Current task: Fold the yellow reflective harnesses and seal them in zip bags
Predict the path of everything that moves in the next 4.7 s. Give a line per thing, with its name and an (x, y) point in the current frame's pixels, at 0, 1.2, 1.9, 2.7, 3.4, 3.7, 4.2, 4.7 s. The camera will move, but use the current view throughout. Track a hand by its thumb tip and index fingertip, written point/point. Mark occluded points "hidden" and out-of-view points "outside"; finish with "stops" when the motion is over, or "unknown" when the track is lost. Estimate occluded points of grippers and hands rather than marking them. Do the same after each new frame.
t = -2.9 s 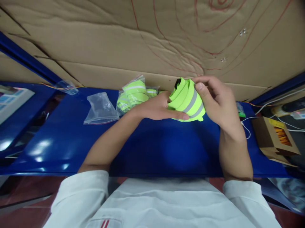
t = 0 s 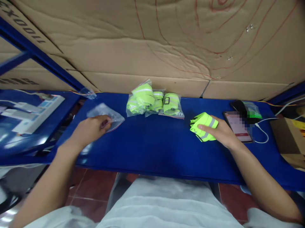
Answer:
yellow reflective harness: (204, 127) (193, 141) (192, 146) (191, 149) (190, 148) (186, 145) (181, 140) (178, 139)
clear zip bag: (107, 116) (166, 138) (162, 144) (161, 148) (159, 146) (156, 145) (152, 137) (151, 135)
left hand: (112, 123)/(110, 123) (175, 150)/(178, 132) (180, 161)/(181, 133) (185, 165)/(183, 137) (179, 159)/(182, 137) (175, 150)/(182, 132) (171, 144)/(178, 128) (173, 146)/(176, 126)
right hand: (197, 126)/(199, 120) (188, 143)/(187, 135) (186, 144)/(189, 137) (187, 145)/(186, 141) (184, 144)/(192, 138) (180, 137)/(187, 132) (180, 141)/(181, 131) (178, 162)/(176, 127)

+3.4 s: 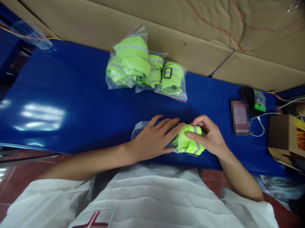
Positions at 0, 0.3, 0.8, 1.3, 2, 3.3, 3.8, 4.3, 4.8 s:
yellow reflective harness: (190, 139) (186, 135) (181, 130) (178, 129) (178, 127) (177, 135) (176, 139) (170, 146) (159, 149)
clear zip bag: (153, 136) (150, 133) (146, 123) (144, 120) (144, 119) (152, 141) (152, 146) (153, 150) (157, 146)
left hand: (174, 148)/(183, 125) (171, 138)/(183, 120) (167, 130)/(179, 114) (169, 133)/(177, 111) (176, 135)/(179, 110) (177, 145)/(179, 123) (181, 126)/(184, 129) (179, 141)/(182, 119) (179, 129)/(183, 117)
right hand: (185, 134)/(193, 128) (181, 126)/(188, 119) (180, 131)/(182, 118) (173, 152)/(178, 114) (179, 138)/(175, 124) (183, 137)/(179, 118) (183, 131)/(179, 122) (181, 134)/(173, 128) (177, 154)/(171, 122)

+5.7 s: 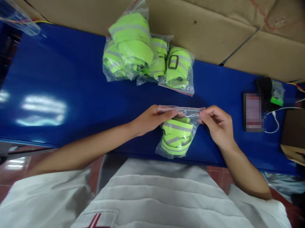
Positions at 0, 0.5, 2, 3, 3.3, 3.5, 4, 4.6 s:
yellow reflective harness: (177, 136) (176, 134) (175, 134) (172, 144) (172, 147) (172, 148) (175, 147) (175, 149)
clear zip bag: (177, 131) (177, 129) (177, 131) (173, 141) (173, 143) (172, 145) (175, 144) (175, 145)
left hand: (180, 112)/(183, 115) (177, 109)/(183, 115) (175, 112)/(175, 112) (179, 125)/(177, 123) stops
right hand: (200, 113)/(200, 120) (198, 114)/(199, 115) (198, 114)/(199, 113) (185, 126)/(186, 125) (184, 126)/(184, 127) (181, 128)/(182, 127) (185, 128)/(186, 127) (183, 126)/(184, 126)

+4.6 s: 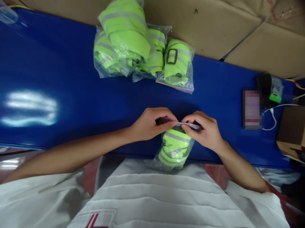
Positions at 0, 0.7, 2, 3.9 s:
yellow reflective harness: (174, 148) (175, 150) (177, 133) (217, 89)
clear zip bag: (174, 145) (175, 147) (178, 129) (213, 91)
left hand: (178, 124)/(177, 124) (178, 125)/(178, 126) (171, 105)/(173, 104) (173, 115)/(174, 111)
right hand: (182, 125)/(183, 125) (181, 128)/(181, 127) (201, 111)/(204, 113) (228, 95)/(239, 85)

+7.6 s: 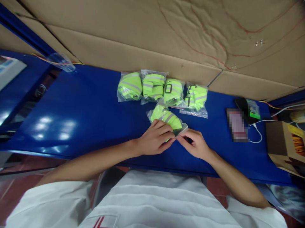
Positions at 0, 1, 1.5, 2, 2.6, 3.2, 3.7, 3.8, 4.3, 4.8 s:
yellow reflective harness: (165, 118) (168, 121) (172, 128) (174, 131) (176, 132) (181, 130) (216, 114) (211, 114) (176, 136) (179, 142)
clear zip bag: (167, 118) (173, 122) (178, 129) (179, 131) (180, 133) (183, 130) (175, 113) (166, 99) (100, 79) (102, 82)
left hand: (174, 139)/(173, 139) (169, 138)/(177, 122) (169, 138)/(179, 122) (171, 139)/(180, 127) (171, 140)/(183, 133) (172, 140)/(182, 127) (155, 119)/(164, 111) (147, 109)/(151, 97) (110, 86)/(89, 74) (128, 96)/(125, 83)
right hand: (178, 138)/(177, 140) (185, 128)/(185, 136) (180, 137)/(179, 130) (179, 140)/(182, 134) (177, 143)/(175, 131) (182, 135)/(180, 128) (223, 115)/(212, 114) (216, 116)/(210, 116) (183, 140)/(182, 136) (199, 119)/(195, 115)

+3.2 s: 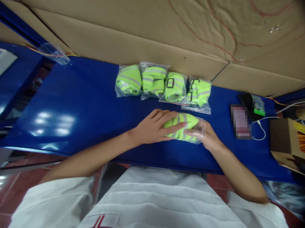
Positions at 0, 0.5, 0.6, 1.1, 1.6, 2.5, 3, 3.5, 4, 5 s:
yellow reflective harness: (199, 92) (199, 92) (199, 92) (199, 92) (199, 92) (210, 101) (200, 100) (203, 102) (206, 101) (209, 101)
clear zip bag: (198, 95) (198, 95) (198, 95) (198, 95) (198, 95) (202, 101) (198, 102) (199, 103) (203, 106) (199, 103)
yellow reflective harness: (183, 127) (221, 111) (215, 111) (178, 133) (181, 139) stops
clear zip bag: (185, 127) (178, 109) (169, 94) (96, 72) (97, 75) stops
left hand: (173, 137)/(184, 124) (155, 116)/(165, 107) (147, 105)/(151, 92) (107, 80)/(84, 66) (126, 91)/(123, 76) (197, 124)/(189, 121) (192, 118)/(191, 123) (194, 122)/(187, 122) (192, 118)/(187, 124) (190, 114)/(197, 100)
right hand: (184, 132)/(182, 124) (228, 112)/(216, 111) (221, 113)/(213, 113) (185, 138)/(183, 133) (202, 116)/(197, 112) (197, 116)/(195, 117) (195, 120)/(190, 119) (193, 122)/(189, 119) (217, 110)/(213, 111) (213, 106)/(217, 97)

